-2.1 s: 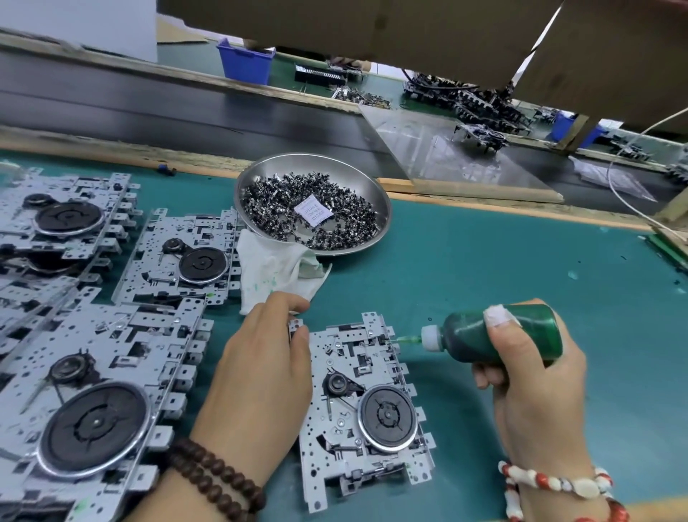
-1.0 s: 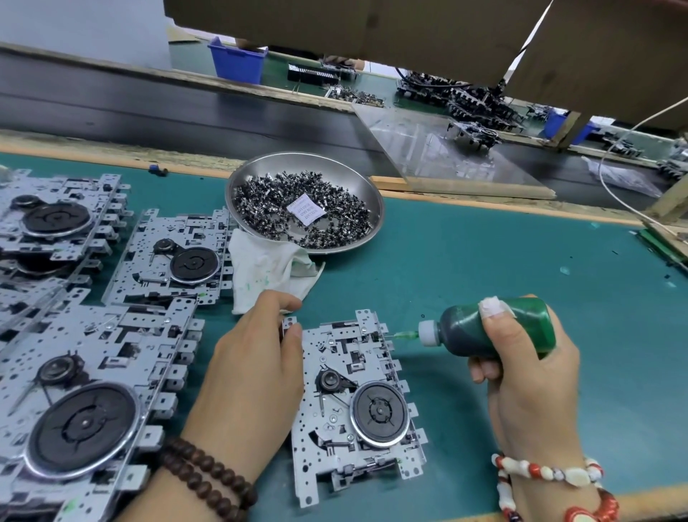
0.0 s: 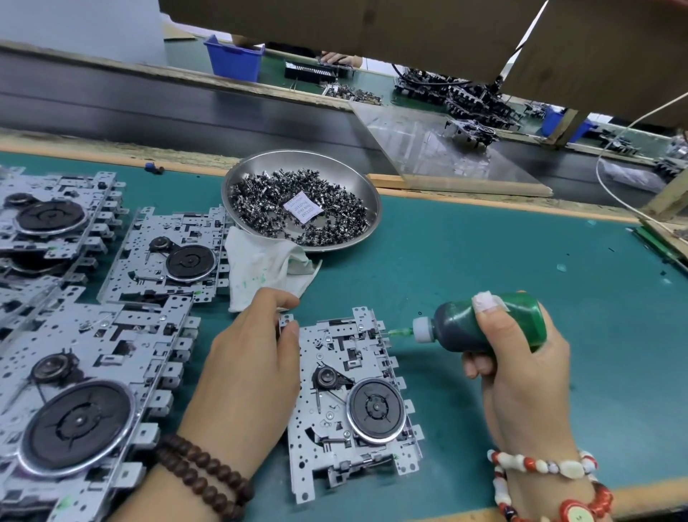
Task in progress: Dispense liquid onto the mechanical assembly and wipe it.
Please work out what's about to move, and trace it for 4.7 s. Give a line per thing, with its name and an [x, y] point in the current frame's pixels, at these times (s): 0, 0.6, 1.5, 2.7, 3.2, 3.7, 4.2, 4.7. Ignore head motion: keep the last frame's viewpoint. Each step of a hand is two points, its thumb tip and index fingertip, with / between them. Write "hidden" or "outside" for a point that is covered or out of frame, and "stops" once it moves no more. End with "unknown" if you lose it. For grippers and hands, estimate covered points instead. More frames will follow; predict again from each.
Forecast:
green squeeze bottle: [484, 324] [504, 323] [477, 310] [479, 270] [423, 245] [417, 245] [405, 249] [407, 254]
green-stained white cloth: [265, 264] [265, 264] [276, 258] [304, 262] [308, 273] [292, 240] [287, 244] [288, 243]
left hand: [293, 306]/[298, 292] [297, 307]/[301, 296] [291, 271]/[281, 225] [265, 252]/[270, 215] [285, 251]/[305, 212] [296, 244]/[305, 210] [311, 267]/[310, 225] [315, 271]/[304, 209]
right hand: [482, 304]/[480, 319] [504, 297]/[510, 322] [503, 277]/[497, 300] [512, 242]/[472, 250] [449, 215]/[411, 231] [450, 213]/[412, 223] [427, 228]/[398, 238] [419, 233]/[393, 243]

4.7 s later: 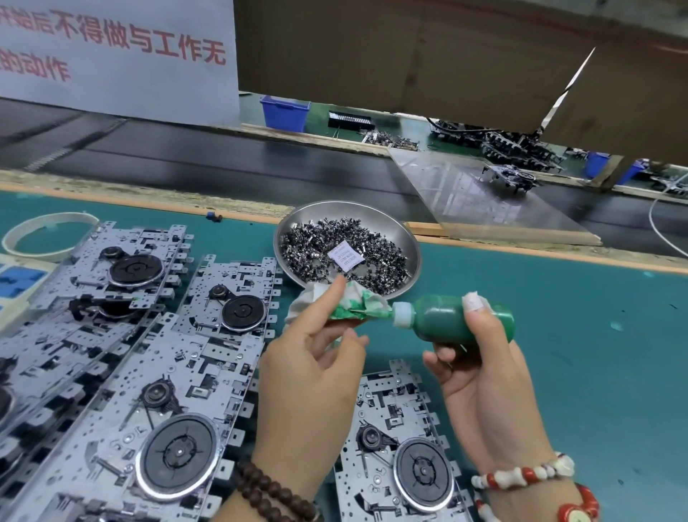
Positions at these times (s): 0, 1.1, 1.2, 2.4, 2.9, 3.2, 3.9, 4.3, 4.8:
green squeeze bottle: [454, 320] [509, 336] [519, 342] [517, 370] [519, 370] [519, 370] [552, 368] [466, 394] [462, 398]
green-stained white cloth: [339, 305] [337, 311] [343, 315] [310, 332] stops
left hand: [362, 330]/[355, 274] [337, 311]/[343, 289] [339, 317]/[351, 295] [353, 364]/[352, 296] [345, 365]/[351, 301] [345, 363]/[348, 300] [332, 367]/[351, 304] [336, 366]/[346, 307] [331, 357]/[328, 294]
right hand: [467, 302]/[439, 306] [525, 311]/[502, 318] [531, 320]/[516, 335] [514, 350]/[500, 354] [516, 348]/[503, 352] [516, 348]/[504, 350] [559, 340]/[558, 352] [463, 386]/[439, 375] [468, 385]/[441, 384]

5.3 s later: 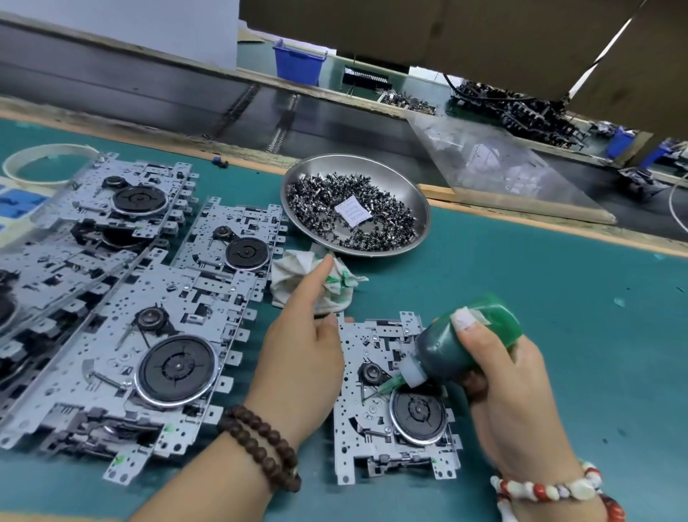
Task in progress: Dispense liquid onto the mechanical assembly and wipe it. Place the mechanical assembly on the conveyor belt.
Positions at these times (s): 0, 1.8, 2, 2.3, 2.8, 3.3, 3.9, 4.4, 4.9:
green squeeze bottle: [460, 342] hidden hidden hidden hidden hidden [493, 287] stops
green-stained white cloth: [311, 280] hidden [366, 233] [480, 181] [427, 232] [407, 213] hidden hidden [353, 291]
metal mechanical assembly with black flywheel: [391, 396] hidden [512, 280] [648, 248] [563, 293] [638, 209] [520, 157] [495, 150] [485, 150]

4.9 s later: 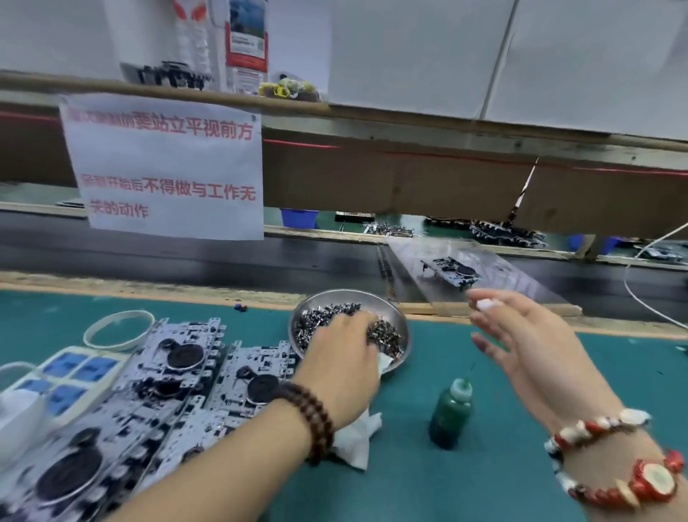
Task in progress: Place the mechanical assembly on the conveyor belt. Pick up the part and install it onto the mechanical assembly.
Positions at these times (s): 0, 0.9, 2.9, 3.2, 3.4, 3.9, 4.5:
metal mechanical assembly with black flywheel: [199, 443] [207, 480] hidden [368, 508] [375, 516] [378, 521] outside
small metal part: hidden hidden hidden [339, 361] [342, 346] [385, 424] [397, 444]
left hand: [373, 334]/[379, 309] outside/[259, 387] unknown
right hand: [471, 303]/[462, 297] [252, 442]/[259, 411] [340, 347]/[337, 347] [334, 354]/[343, 357] [342, 338]/[348, 344] [384, 423]/[381, 427] [400, 444]/[395, 445]

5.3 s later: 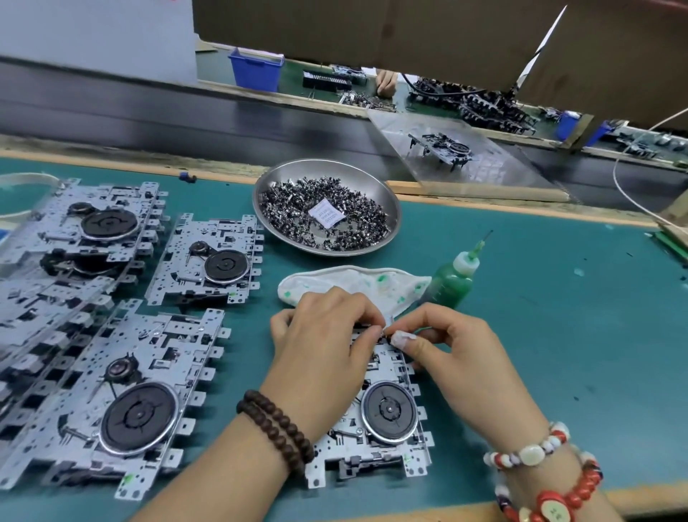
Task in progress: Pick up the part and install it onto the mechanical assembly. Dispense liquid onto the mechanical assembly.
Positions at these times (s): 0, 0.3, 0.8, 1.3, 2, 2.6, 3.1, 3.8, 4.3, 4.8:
green squeeze bottle: [451, 284] [451, 284] [451, 284] [451, 284] [451, 284] [446, 283] [366, 287] [387, 285] [495, 288] [512, 297]
left hand: [384, 314]/[387, 319] [381, 314]/[385, 321] [388, 317]/[385, 325] [386, 319]/[382, 332] [392, 341]/[401, 341] [339, 314]/[343, 291] [340, 307]/[347, 296] [326, 305]/[334, 312] [320, 302]/[338, 308] [315, 308]/[337, 310]
right hand: [387, 334]/[385, 342] [389, 334]/[388, 344] [385, 332]/[386, 340] [384, 340]/[383, 338] [386, 341]/[390, 325] [428, 299]/[440, 273] [411, 317]/[391, 264] [390, 291]/[390, 275] [504, 282]/[493, 280] [515, 291]/[503, 289]

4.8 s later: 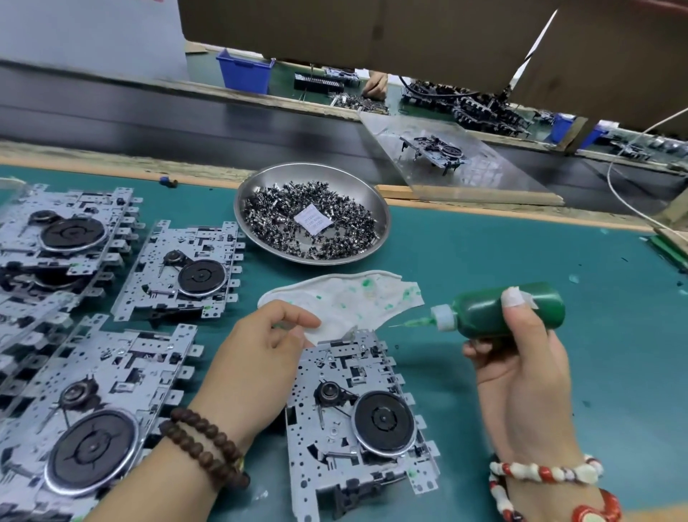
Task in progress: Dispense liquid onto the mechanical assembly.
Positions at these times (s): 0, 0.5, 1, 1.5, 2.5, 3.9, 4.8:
green squeeze bottle: [503, 311] [488, 317] [481, 319] [481, 320] [484, 322] [449, 328] [444, 331]
metal mechanical assembly with black flywheel: [355, 418] [358, 417] [360, 417] [360, 416] [359, 415] [359, 401] [351, 387]
left hand: [297, 321]/[320, 323] [296, 325]/[322, 324] [293, 327]/[321, 323] [293, 329]/[320, 325] [293, 327]/[318, 323] [313, 324]/[330, 304] [314, 321]/[333, 292]
right hand: [506, 305]/[494, 302] [490, 303]/[466, 306] [477, 311]/[463, 304] [477, 311]/[462, 305] [482, 311]/[466, 302] [455, 302]/[431, 319] [447, 308]/[425, 323]

